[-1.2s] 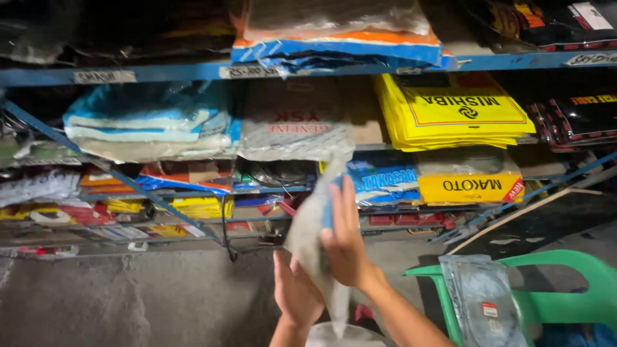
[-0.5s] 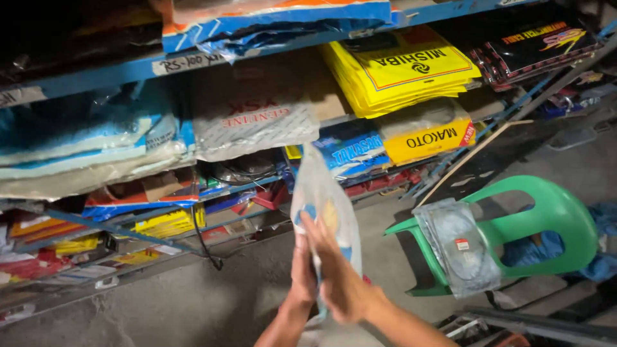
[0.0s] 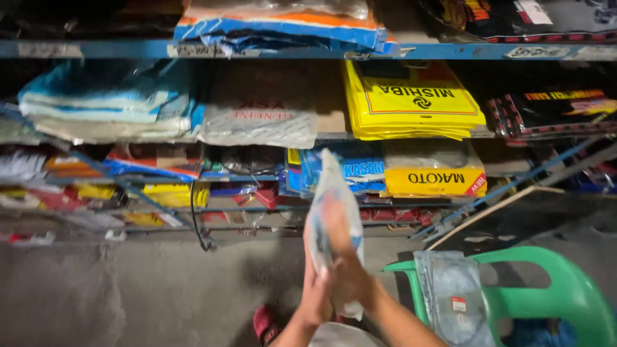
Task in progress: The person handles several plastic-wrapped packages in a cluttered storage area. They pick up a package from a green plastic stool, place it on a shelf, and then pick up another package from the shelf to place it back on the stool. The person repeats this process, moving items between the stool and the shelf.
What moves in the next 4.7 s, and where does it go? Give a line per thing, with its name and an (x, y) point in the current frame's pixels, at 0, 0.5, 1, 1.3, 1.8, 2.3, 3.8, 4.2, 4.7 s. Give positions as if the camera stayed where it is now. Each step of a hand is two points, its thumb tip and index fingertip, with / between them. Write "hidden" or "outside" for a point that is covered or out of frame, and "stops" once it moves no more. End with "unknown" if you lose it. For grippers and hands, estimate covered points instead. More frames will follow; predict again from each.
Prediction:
grey Genuine YSK cable package: (334, 227) (340, 253) (286, 245) (278, 246) (318, 230) (392, 228) (334, 233) (352, 236) (343, 198)
small light blue cloth: (278, 212) (269, 213) (261, 214) (287, 219) (312, 241) (390, 236) hidden (425, 225) (426, 189)
left hand: (321, 261)/(318, 213) (316, 278)/(324, 229) (246, 245)/(277, 215) (262, 283)/(278, 219) (316, 270)/(321, 209) (389, 271)/(387, 216) (336, 300)/(359, 257) (363, 304)/(348, 256) (300, 266)/(304, 254)
right hand: (340, 257)/(327, 217) (339, 234)/(335, 192) (282, 247)/(268, 215) (292, 254)/(305, 195) (324, 284)/(326, 219) (394, 261)/(386, 198) (390, 224)/(362, 216) (410, 237)/(398, 215) (413, 202)/(397, 186)

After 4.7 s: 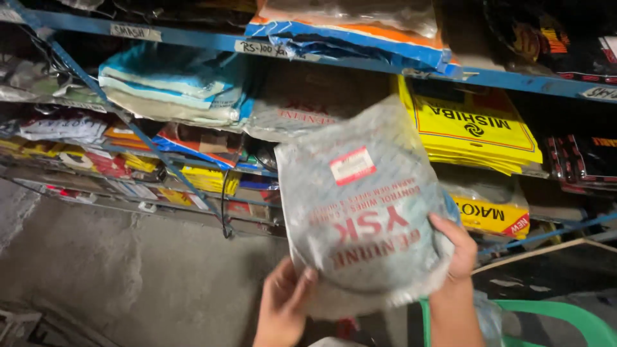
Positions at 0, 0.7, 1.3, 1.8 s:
grey Genuine YSK cable package: (362, 210) (274, 121) (284, 121) (303, 123)
small light blue cloth: (449, 209) (333, 195) (330, 193) (352, 188)
left hand: (311, 276)/(317, 265) (229, 179)/(216, 159) (264, 176)/(264, 156) (291, 181)/(291, 163)
right hand: (434, 221)/(419, 203) (337, 177)/(339, 152) (329, 187)/(330, 163) (351, 185)/(355, 159)

